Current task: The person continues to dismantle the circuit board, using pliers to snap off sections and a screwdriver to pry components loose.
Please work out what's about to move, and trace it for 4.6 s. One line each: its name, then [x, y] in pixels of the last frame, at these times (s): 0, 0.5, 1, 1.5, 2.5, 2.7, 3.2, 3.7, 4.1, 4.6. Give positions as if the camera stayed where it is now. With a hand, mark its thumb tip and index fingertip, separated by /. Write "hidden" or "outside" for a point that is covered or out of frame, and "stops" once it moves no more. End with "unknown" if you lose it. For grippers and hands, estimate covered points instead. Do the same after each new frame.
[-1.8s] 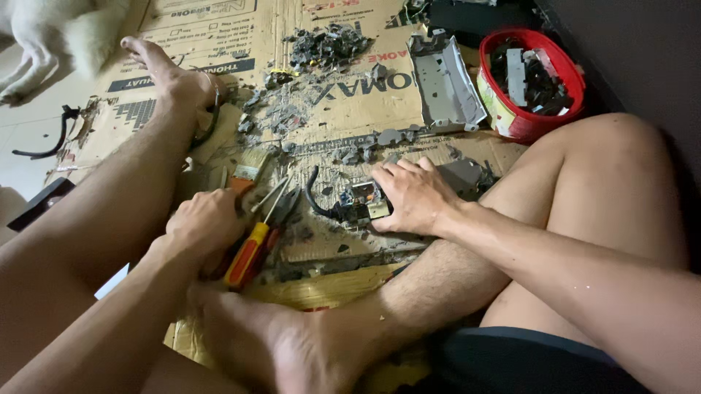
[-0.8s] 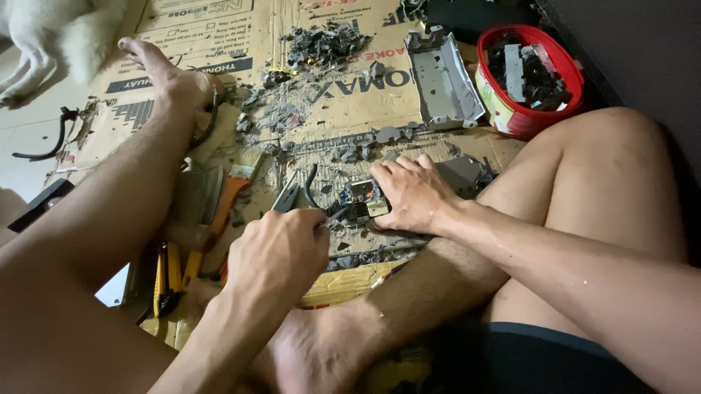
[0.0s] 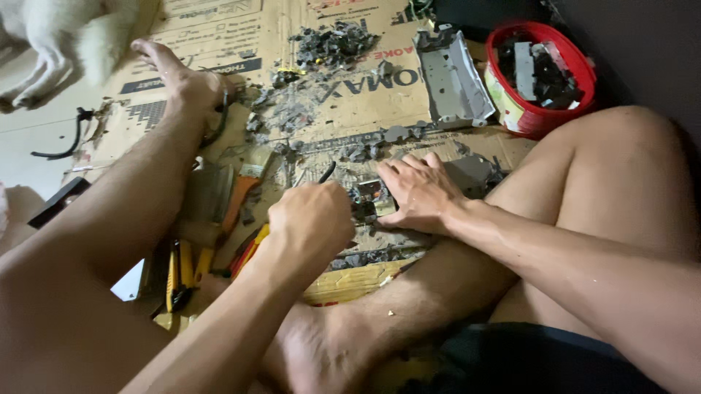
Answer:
circuit board with grey potting and black cable: [379, 197] [373, 193] [375, 193] [377, 192] [375, 192] [376, 193] [372, 191] [374, 190] [377, 185] [450, 174]
small amber-handled screwdriver: [345, 218] [346, 221] [347, 223] [353, 228] [343, 214] [342, 213] [345, 225] [348, 215] [349, 223] [351, 233]
left hand: [330, 211]/[337, 226] [354, 226]/[355, 237] [346, 227]/[351, 221] [350, 245]/[355, 240] [334, 230]/[343, 238] [332, 224]/[343, 234] [336, 227]/[346, 223] [338, 218]/[345, 219] [373, 226]/[363, 234] [349, 239]/[347, 251]
right hand: [382, 218]/[383, 173] [368, 222]/[382, 176] [372, 220]/[383, 177] [374, 218]/[381, 177] [364, 218]/[376, 172] [354, 219]/[374, 172] [351, 215]/[375, 174] [357, 214]/[378, 174] [384, 184]/[383, 170] [326, 210]/[348, 149]

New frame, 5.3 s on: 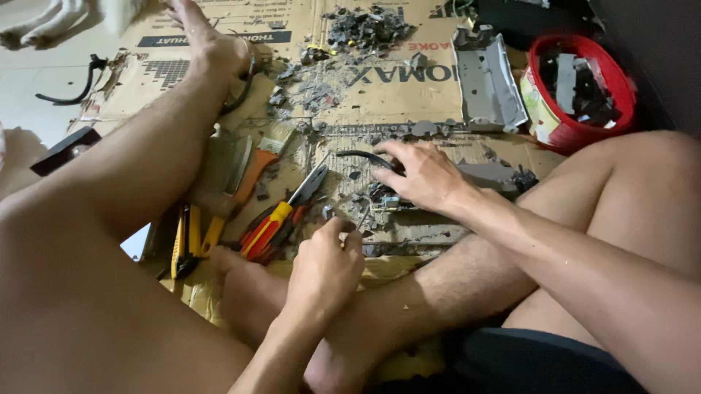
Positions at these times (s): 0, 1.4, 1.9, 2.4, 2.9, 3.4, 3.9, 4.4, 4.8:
small amber-handled screwdriver: [357, 228] hidden [373, 204] [368, 206] [363, 208] [359, 209] [359, 212] [360, 214] [369, 212]
left hand: [357, 234]/[359, 232] [395, 198]/[383, 204] [370, 214]/[371, 222] [385, 192]/[367, 203] [413, 217]/[388, 211] [355, 215]/[356, 208] [362, 197]/[361, 207] [350, 215]/[352, 210] [360, 222]/[366, 234]
right hand: [373, 174]/[376, 155] [385, 201]/[392, 192] [373, 188]/[381, 176] [373, 189]/[383, 183] [381, 191]/[385, 171] [375, 179]/[380, 167] [380, 177]/[382, 166] [379, 183]/[384, 176] [383, 189]/[381, 176]

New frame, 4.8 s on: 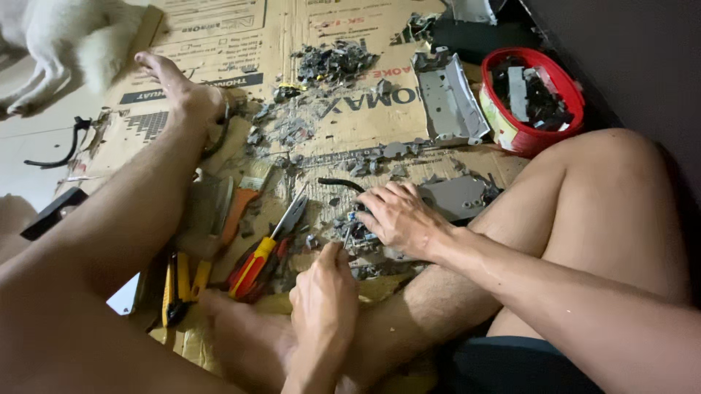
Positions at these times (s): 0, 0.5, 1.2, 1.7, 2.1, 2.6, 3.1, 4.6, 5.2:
small amber-handled screwdriver: [345, 240] [328, 241] [343, 237] [342, 237] [341, 238] [340, 239] [338, 235] [339, 248] hidden
left hand: [337, 251]/[345, 260] [326, 248]/[329, 242] [337, 237]/[337, 244] [354, 229]/[351, 261] [367, 242]/[369, 254] [334, 241]/[342, 243] [330, 236]/[342, 237] [335, 251]/[342, 246] [343, 225]/[341, 234]

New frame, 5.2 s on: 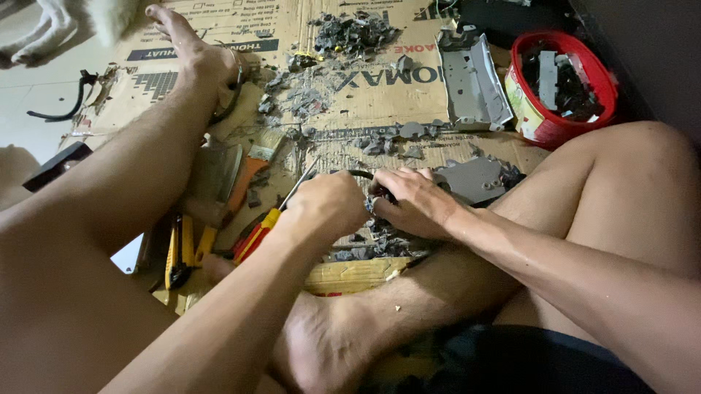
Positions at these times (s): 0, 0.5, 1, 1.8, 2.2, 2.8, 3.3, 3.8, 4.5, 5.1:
left hand: [355, 200]/[351, 210] [358, 231]/[360, 229] [363, 228]/[368, 228] [355, 218]/[357, 216] [358, 222]/[359, 221] [354, 231]/[360, 230] [353, 234]/[360, 227] [354, 227]/[362, 229] [356, 231]/[364, 230] [365, 221]/[370, 221]
right hand: [374, 200]/[368, 182] [373, 196]/[380, 185] [373, 190]/[382, 186] [373, 193]/[382, 186] [374, 198]/[384, 192] [374, 199]/[377, 190] [375, 197]/[380, 191] [371, 199]/[379, 193] [375, 199]/[381, 191] [380, 193]/[384, 188]

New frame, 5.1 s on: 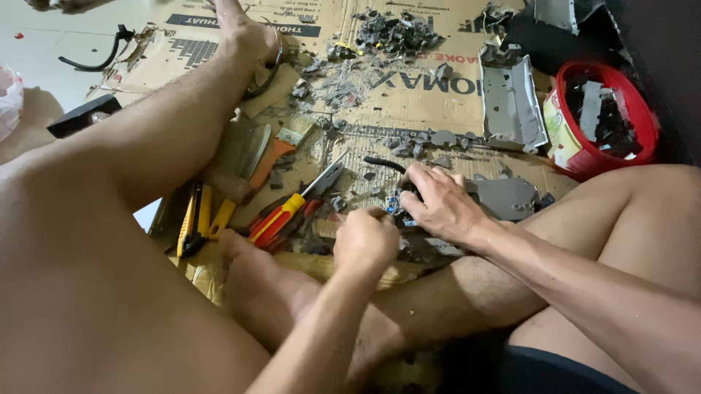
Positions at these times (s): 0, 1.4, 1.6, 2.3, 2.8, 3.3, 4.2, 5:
small amber-handled screwdriver: [383, 217] [363, 225] [369, 214] [370, 252] stops
yellow and red screwdriver: [289, 208] [289, 208] [289, 208] [299, 201] [318, 190] [299, 127] [303, 174] [303, 174]
red-handled long-nose pliers: [312, 196] [312, 196] [312, 196] [312, 196] [312, 196] [312, 196] [329, 198] [371, 201]
left hand: [390, 220]/[393, 221] [360, 236]/[358, 227] [338, 231]/[338, 219] [295, 216]/[289, 198] [307, 213]/[294, 200] [308, 164]/[295, 149] [305, 207]/[300, 203] [341, 213]/[346, 193]
right hand: [406, 195]/[409, 191] [389, 213]/[402, 193] [396, 219]/[406, 197] [390, 224]/[400, 204] [391, 223]/[391, 193] [412, 232]/[411, 191] [411, 242]/[412, 194] [416, 237]/[419, 198]

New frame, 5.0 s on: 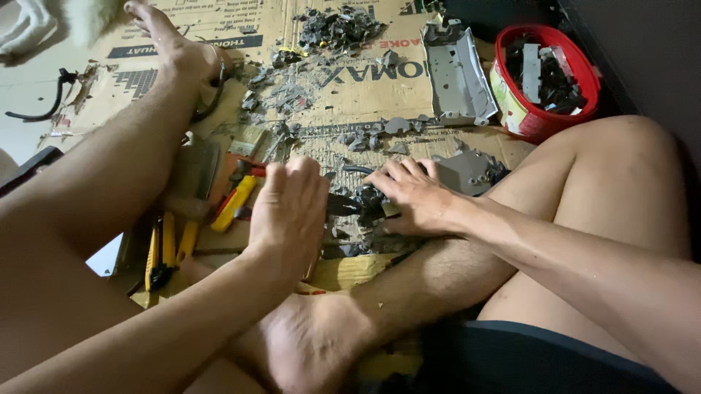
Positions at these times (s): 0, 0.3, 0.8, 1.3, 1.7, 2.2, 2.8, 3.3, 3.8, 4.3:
circuit board with grey potting and black cable: [455, 175] [453, 175] [452, 176] [456, 175] [463, 174] [424, 189] [424, 189] [401, 186] stops
red-handled long-nose pliers: [326, 201] [330, 205] [339, 218] [324, 210] [345, 197] [301, 203] [316, 213] [328, 212] [319, 214] [326, 214]
small broken-off circuit component: hidden hidden hidden [365, 187] [389, 171] [548, 61] hidden hidden hidden hidden
left hand: [299, 219]/[301, 198] [310, 216]/[298, 203] [334, 239]/[322, 253] [323, 240]/[312, 252] [340, 223]/[327, 236] [282, 223]/[273, 215] [306, 238]/[290, 225] [307, 227]/[295, 234] [309, 230]/[285, 228] [314, 230]/[294, 239]
right hand: [385, 228]/[382, 189] [375, 229]/[381, 189] [375, 227]/[375, 185] [361, 196]/[358, 162] [399, 182]/[381, 168] [545, 62]/[534, 67] [406, 147]/[424, 103] [375, 205]/[402, 170] stops

